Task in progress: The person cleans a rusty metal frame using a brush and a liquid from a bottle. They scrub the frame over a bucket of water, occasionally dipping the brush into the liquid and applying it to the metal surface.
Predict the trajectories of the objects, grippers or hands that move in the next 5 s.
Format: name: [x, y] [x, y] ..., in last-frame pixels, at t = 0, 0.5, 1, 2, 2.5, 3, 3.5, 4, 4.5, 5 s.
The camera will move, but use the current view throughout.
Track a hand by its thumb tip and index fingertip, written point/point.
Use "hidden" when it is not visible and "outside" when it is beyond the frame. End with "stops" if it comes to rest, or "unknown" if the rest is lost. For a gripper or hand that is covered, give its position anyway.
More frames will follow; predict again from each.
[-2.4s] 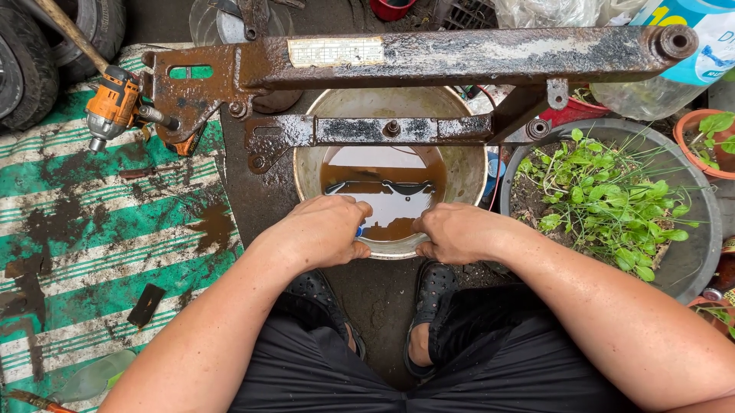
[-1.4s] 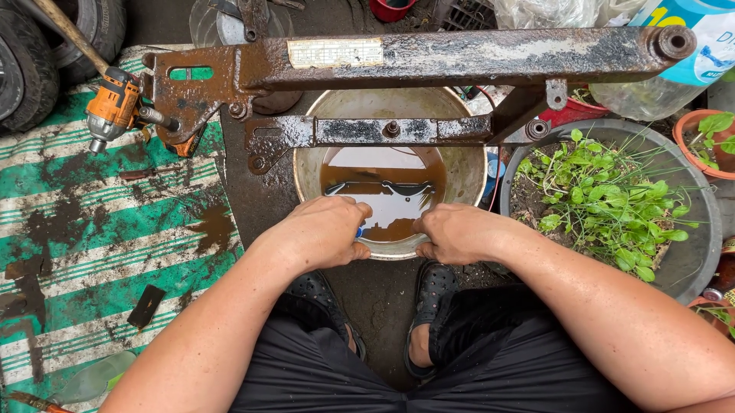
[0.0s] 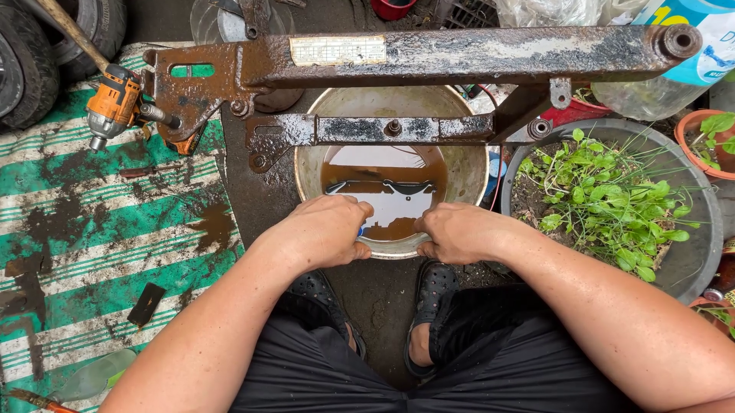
right hand: [413, 244]/[431, 241] [413, 243]/[431, 242] [417, 245]/[433, 241] [414, 244]/[434, 242] [414, 244]/[435, 243] [416, 242]/[446, 246] [417, 244]/[445, 245] stops

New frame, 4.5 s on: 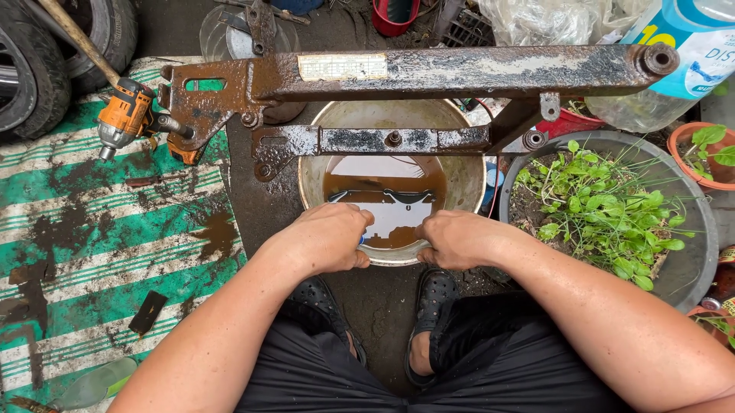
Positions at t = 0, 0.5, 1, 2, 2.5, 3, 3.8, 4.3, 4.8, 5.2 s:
right hand: [419, 250]/[442, 248] [419, 251]/[443, 248] [420, 250]/[444, 248] [426, 254]/[426, 249] [420, 254]/[425, 248] [423, 257]/[441, 254] stops

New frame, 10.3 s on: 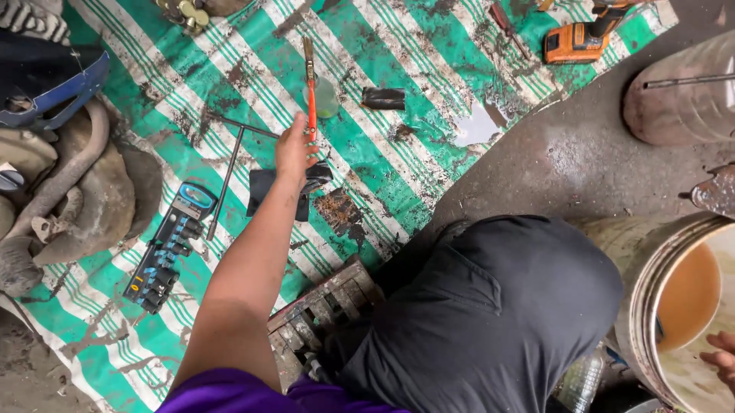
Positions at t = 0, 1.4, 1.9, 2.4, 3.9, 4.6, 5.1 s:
orange-handled paintbrush: [311, 92] [719, 394] outside outside outside outside outside
clear glass bottle with green label: [323, 99] [323, 99] [336, 112] [348, 124] outside outside outside
right hand: [719, 347]/[715, 324] outside/[696, 390] outside outside outside outside outside

